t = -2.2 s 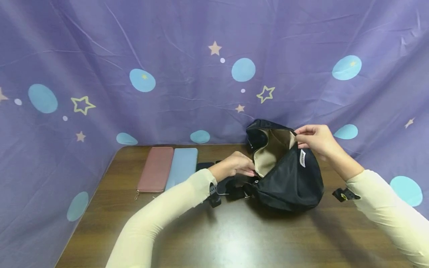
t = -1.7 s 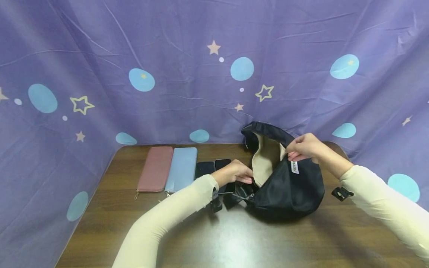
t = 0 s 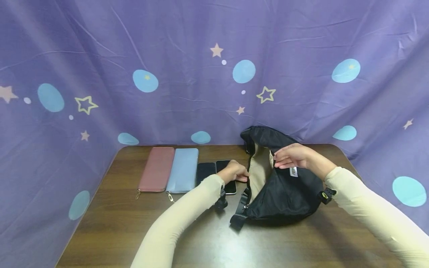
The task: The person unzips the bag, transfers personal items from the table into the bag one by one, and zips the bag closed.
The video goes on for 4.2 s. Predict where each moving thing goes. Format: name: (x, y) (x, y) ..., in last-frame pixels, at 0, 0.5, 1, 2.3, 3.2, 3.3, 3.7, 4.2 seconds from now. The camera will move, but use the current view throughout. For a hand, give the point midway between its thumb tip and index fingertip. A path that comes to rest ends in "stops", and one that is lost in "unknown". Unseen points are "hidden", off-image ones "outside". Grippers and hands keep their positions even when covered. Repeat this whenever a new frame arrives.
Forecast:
left hand: (244, 175) (244, 174) (243, 172) (218, 151) (151, 152) (151, 154) stops

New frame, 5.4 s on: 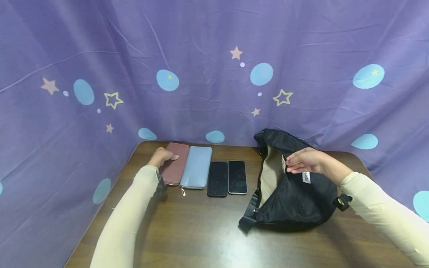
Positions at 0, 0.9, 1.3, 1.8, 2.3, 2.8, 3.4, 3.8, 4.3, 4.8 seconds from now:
pink zip wallet: (174, 164) (173, 161) (173, 161) (173, 160) (175, 155) (191, 151) (217, 161) (233, 164) (253, 171) (264, 172)
left hand: (166, 156) (162, 152) (164, 150) (164, 148) (165, 143) (180, 140) (207, 149) (223, 152) (243, 158) (253, 161)

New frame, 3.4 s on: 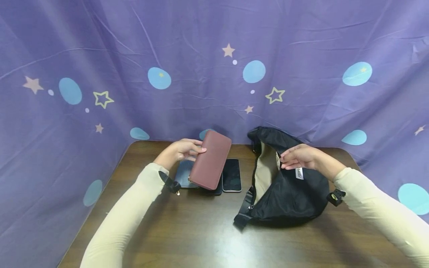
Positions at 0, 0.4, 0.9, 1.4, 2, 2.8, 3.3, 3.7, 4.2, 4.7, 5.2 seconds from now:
pink zip wallet: (210, 160) (227, 163) (246, 170) (258, 170) (258, 175) (253, 172) (262, 174) (265, 175) (268, 175) (264, 176) (269, 172)
left hand: (201, 148) (217, 151) (237, 157) (247, 159) (248, 166) (242, 164) (254, 168) (258, 171) (259, 170) (254, 173) (260, 166)
right hand: (275, 160) (274, 160) (276, 159) (278, 159) (277, 157) (281, 156) (280, 156) (278, 153) (277, 155) (286, 156) (284, 157)

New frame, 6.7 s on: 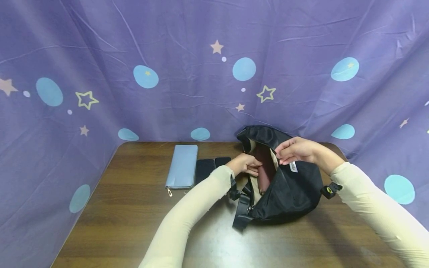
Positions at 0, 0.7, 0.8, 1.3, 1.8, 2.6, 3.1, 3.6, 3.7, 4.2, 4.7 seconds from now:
left hand: (256, 165) (259, 165) (260, 164) (261, 164) (261, 165) (245, 154) (207, 139) (181, 142) (180, 144) (178, 150) (179, 151)

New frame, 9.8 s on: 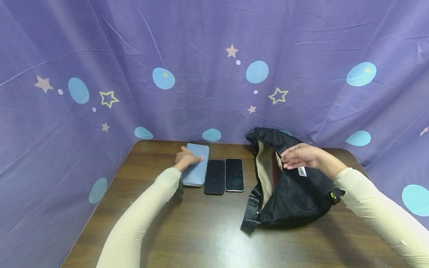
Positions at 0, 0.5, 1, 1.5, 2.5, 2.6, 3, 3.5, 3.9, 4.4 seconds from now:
light blue zip wallet: (194, 165) (195, 164) (193, 164) (194, 163) (196, 161) (196, 160) (199, 158) (208, 160) (215, 166) (226, 167)
left hand: (188, 154) (188, 152) (187, 156) (182, 156) (186, 153) (187, 152) (190, 148) (200, 152) (206, 156) (216, 157)

